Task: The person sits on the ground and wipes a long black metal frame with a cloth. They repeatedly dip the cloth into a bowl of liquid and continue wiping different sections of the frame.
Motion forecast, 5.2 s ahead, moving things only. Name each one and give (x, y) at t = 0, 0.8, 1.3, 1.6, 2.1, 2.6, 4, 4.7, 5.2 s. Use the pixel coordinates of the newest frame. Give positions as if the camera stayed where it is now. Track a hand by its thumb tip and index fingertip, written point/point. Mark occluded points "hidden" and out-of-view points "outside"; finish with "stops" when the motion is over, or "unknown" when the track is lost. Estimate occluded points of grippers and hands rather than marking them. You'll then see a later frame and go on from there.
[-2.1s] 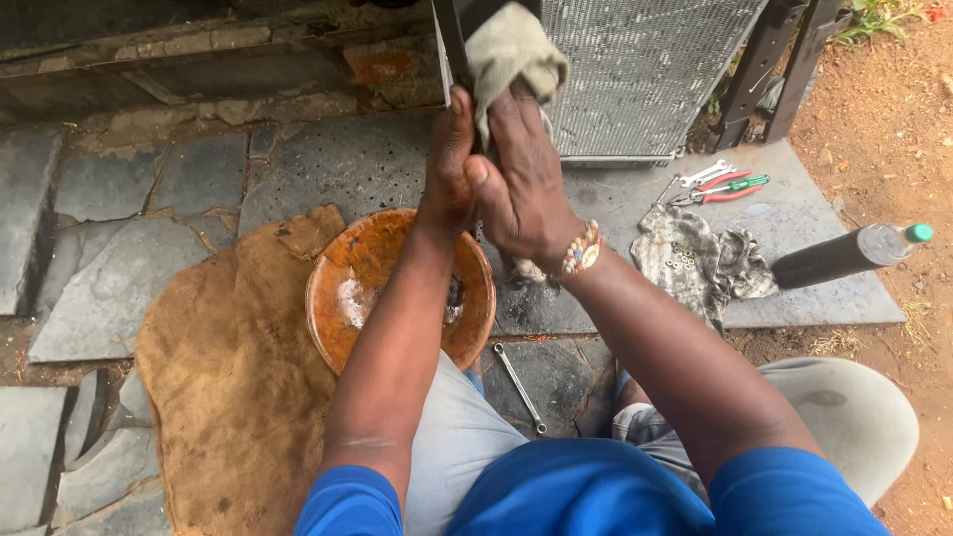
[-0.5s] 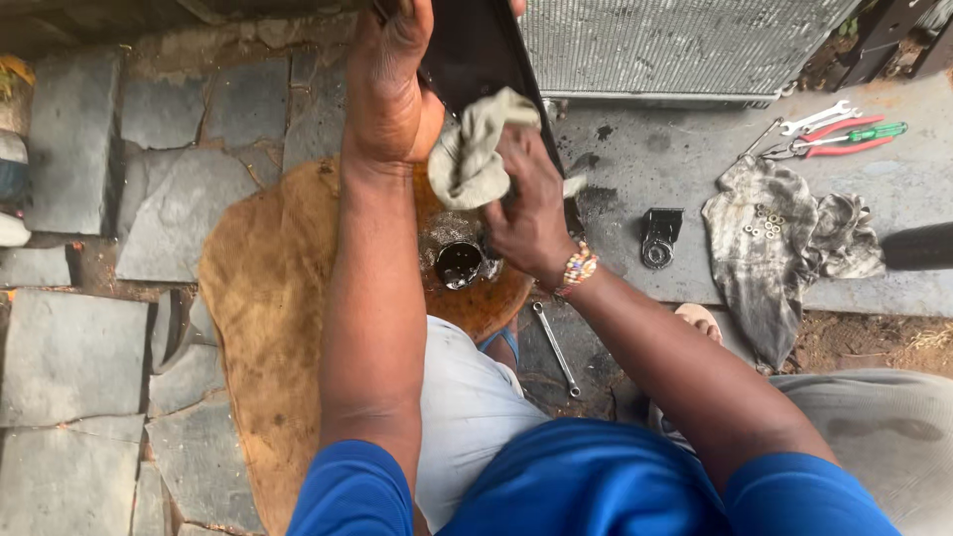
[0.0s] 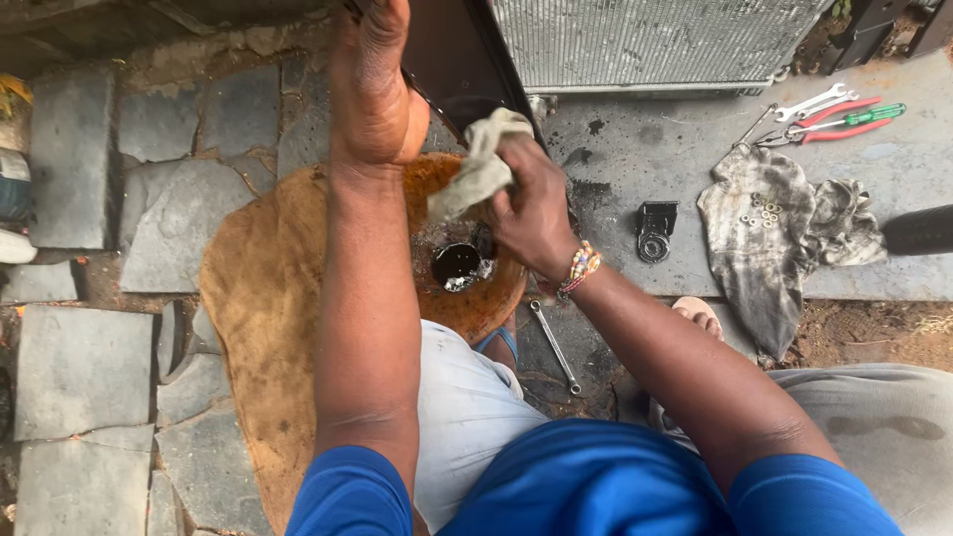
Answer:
long black metal frame: (462, 63) (467, 94) (447, 71) (458, 68) (465, 75) (466, 89) (462, 95) (432, 106) (449, 103)
pale grey-green cloth: (479, 164) (544, 208) (569, 204) (569, 199) (568, 211) (564, 218) (589, 239) (584, 237) (571, 236)
left hand: (386, 9)/outside (376, 15)/outside outside outside (333, 8)/outside (337, 2)/outside (306, 36)/(341, 0) (294, 38)/(337, 14) (310, 39)/(358, 12)
right hand: (498, 197)/(495, 176) (527, 243)/(530, 185) (539, 239)/(544, 199) (534, 235)/(538, 193) (531, 249)/(543, 201) (529, 248)/(540, 198) (581, 205)/(585, 221) (551, 256)/(560, 218) (577, 243)/(574, 231)

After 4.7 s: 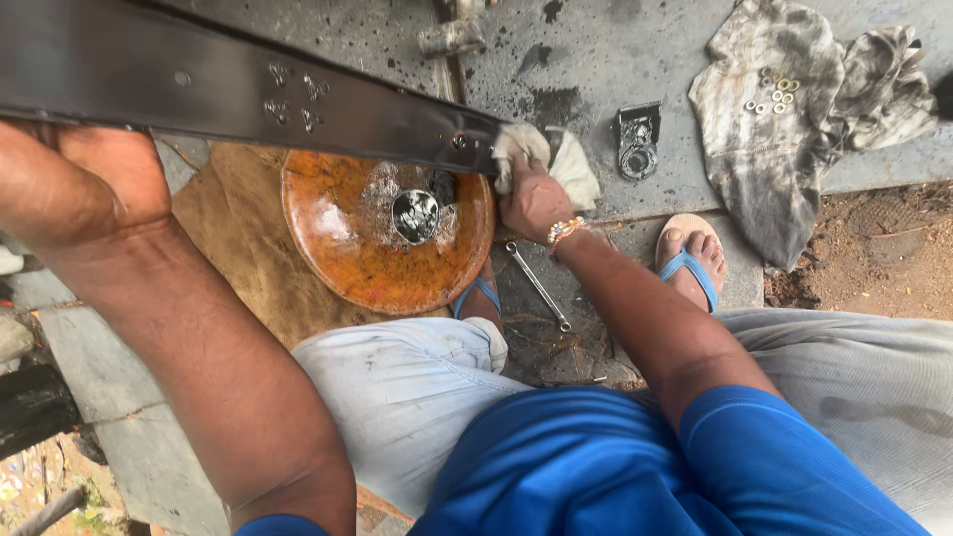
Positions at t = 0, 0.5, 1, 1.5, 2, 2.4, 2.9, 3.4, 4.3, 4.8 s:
long black metal frame: (246, 89) (247, 93) (249, 85) (237, 110) (236, 94) (235, 83) (248, 88) (249, 88) (279, 83) (277, 91)
pale grey-green cloth: (548, 161) (530, 165) (499, 146) (500, 168) (514, 160) (538, 148) (542, 143) (544, 144) (554, 148) (544, 198)
left hand: outside/(10, 12) outside/(6, 16) outside outside outside outside outside outside/(17, 22) outside/(56, 44) outside/(54, 55)
right hand: (511, 196)/(515, 142) (537, 175)/(535, 156) (444, 162)/(434, 146) (425, 193)/(422, 133) (430, 191)/(431, 125) (487, 170)/(491, 116) (514, 197)/(502, 127) (528, 193)/(525, 126) (514, 196)/(522, 150) (552, 179)/(576, 171)

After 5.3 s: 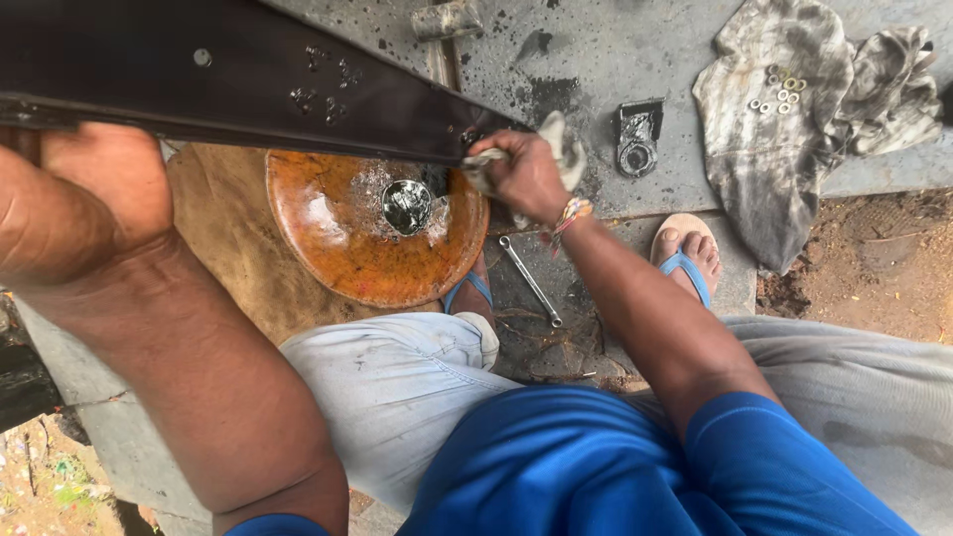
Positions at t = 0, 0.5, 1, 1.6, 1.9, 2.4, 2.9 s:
long black metal frame: (271, 74) (273, 73) (272, 81) (260, 69) (251, 75) (253, 68) (246, 74)
pale grey-green cloth: (551, 152) (534, 168) (510, 169) (526, 187) (556, 142) stops
left hand: outside/(38, 44) outside/(42, 19) outside/(44, 26) outside/(13, 21) outside/(16, 31) outside outside
right hand: (488, 162)/(477, 158) (459, 179)/(451, 159) (452, 201)/(433, 172) (555, 139)/(554, 129) (520, 162)/(509, 128) (524, 177)/(507, 136) (525, 182)/(526, 132)

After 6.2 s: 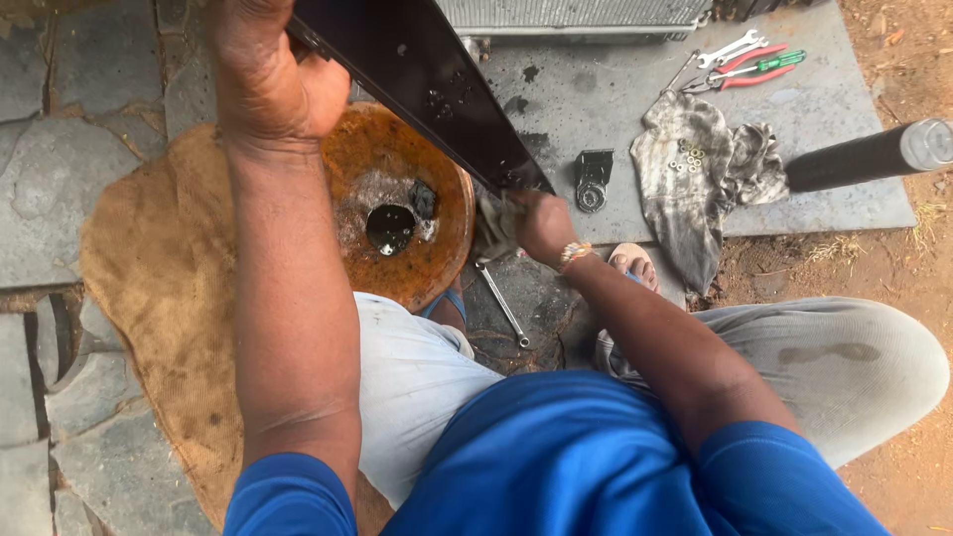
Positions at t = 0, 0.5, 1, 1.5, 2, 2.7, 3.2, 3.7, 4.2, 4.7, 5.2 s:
long black metal frame: (420, 74) (430, 57) (440, 40) (449, 24) (457, 18) (489, 18) (494, 10) (499, 1) outside outside (550, 19)
pale grey-green cloth: (499, 226) (523, 226) (529, 199) (532, 208) (532, 207) (547, 229) (549, 229) (539, 231) stops
right hand: (510, 210)/(503, 194) (551, 195)/(556, 186) (545, 155)/(544, 144) (551, 172)/(539, 153) (557, 179)/(549, 164) (563, 213)/(571, 214) (574, 179)/(582, 165) (561, 177)/(559, 166) (559, 164)/(577, 156) (561, 172)/(567, 164) (572, 180)/(585, 174)

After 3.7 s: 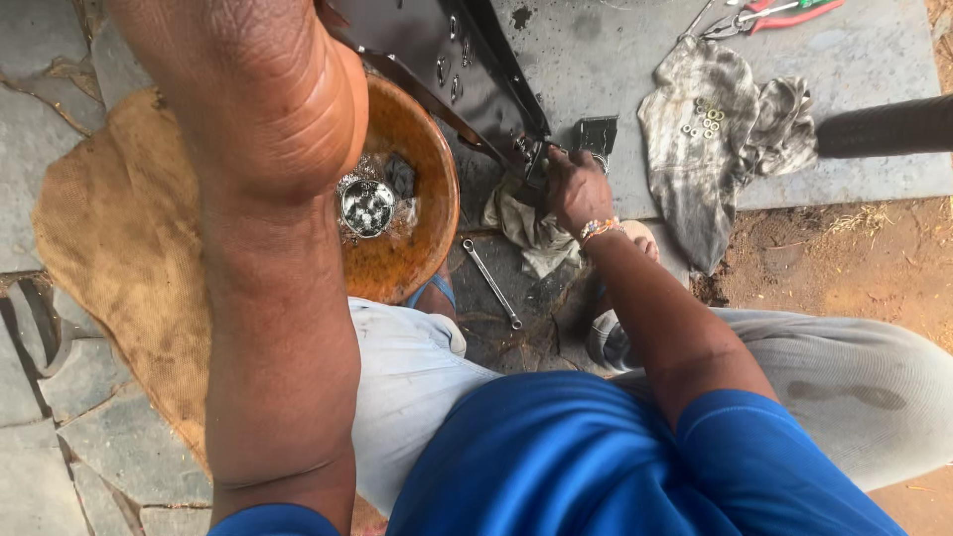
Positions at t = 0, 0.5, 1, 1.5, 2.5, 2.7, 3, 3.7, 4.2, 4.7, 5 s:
long black metal frame: (459, 28) (464, 25) (598, 50) (534, 58) (511, 57) (537, 72) (566, 81) (556, 73) (555, 72) (567, 71) (575, 72)
right hand: (556, 163)/(554, 149) (555, 146)/(574, 137) (556, 154)/(563, 144) (568, 165)/(583, 157) (550, 195)/(542, 157) (569, 207)/(547, 174) (565, 192)/(565, 160) (550, 185)/(544, 169) (560, 207)/(568, 199) (571, 187)/(582, 172) (567, 176)/(571, 168)

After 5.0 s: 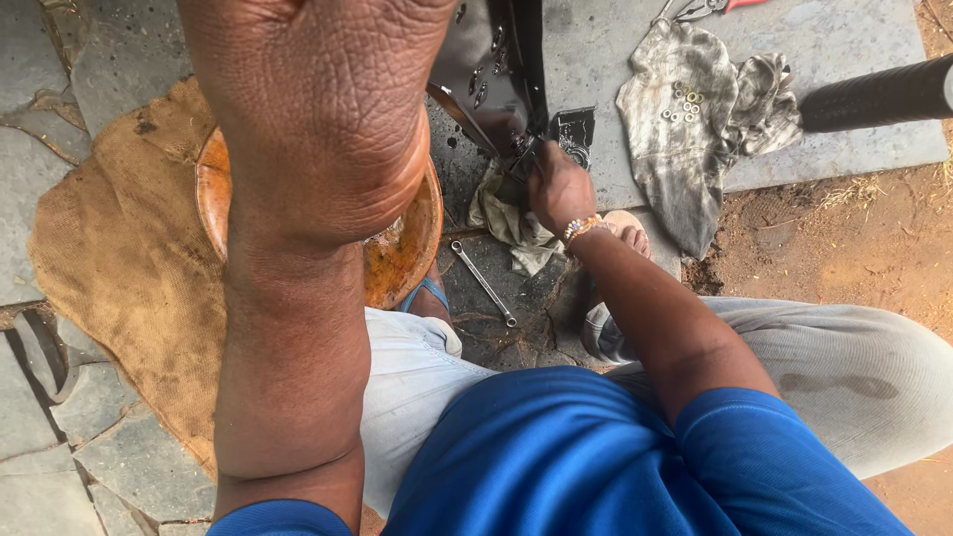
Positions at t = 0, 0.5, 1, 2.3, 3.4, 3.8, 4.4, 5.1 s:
long black metal frame: (485, 67) (492, 70) (492, 66) (479, 41) (350, 41) hidden hidden hidden
pale grey-green cloth: (512, 217) (515, 215) (518, 215) (524, 189) (509, 288) (433, 498) (476, 474) (476, 395)
left hand: outside/(434, 40) outside/(443, 52) outside/(447, 46) outside (22, 86)/outside (184, 58)/outside (265, 187)/outside (404, 281)/outside
right hand: (537, 166)/(541, 158) (543, 166)/(552, 169) (540, 181)/(536, 144) (545, 157)/(539, 159) (473, 140)/(456, 94) unknown

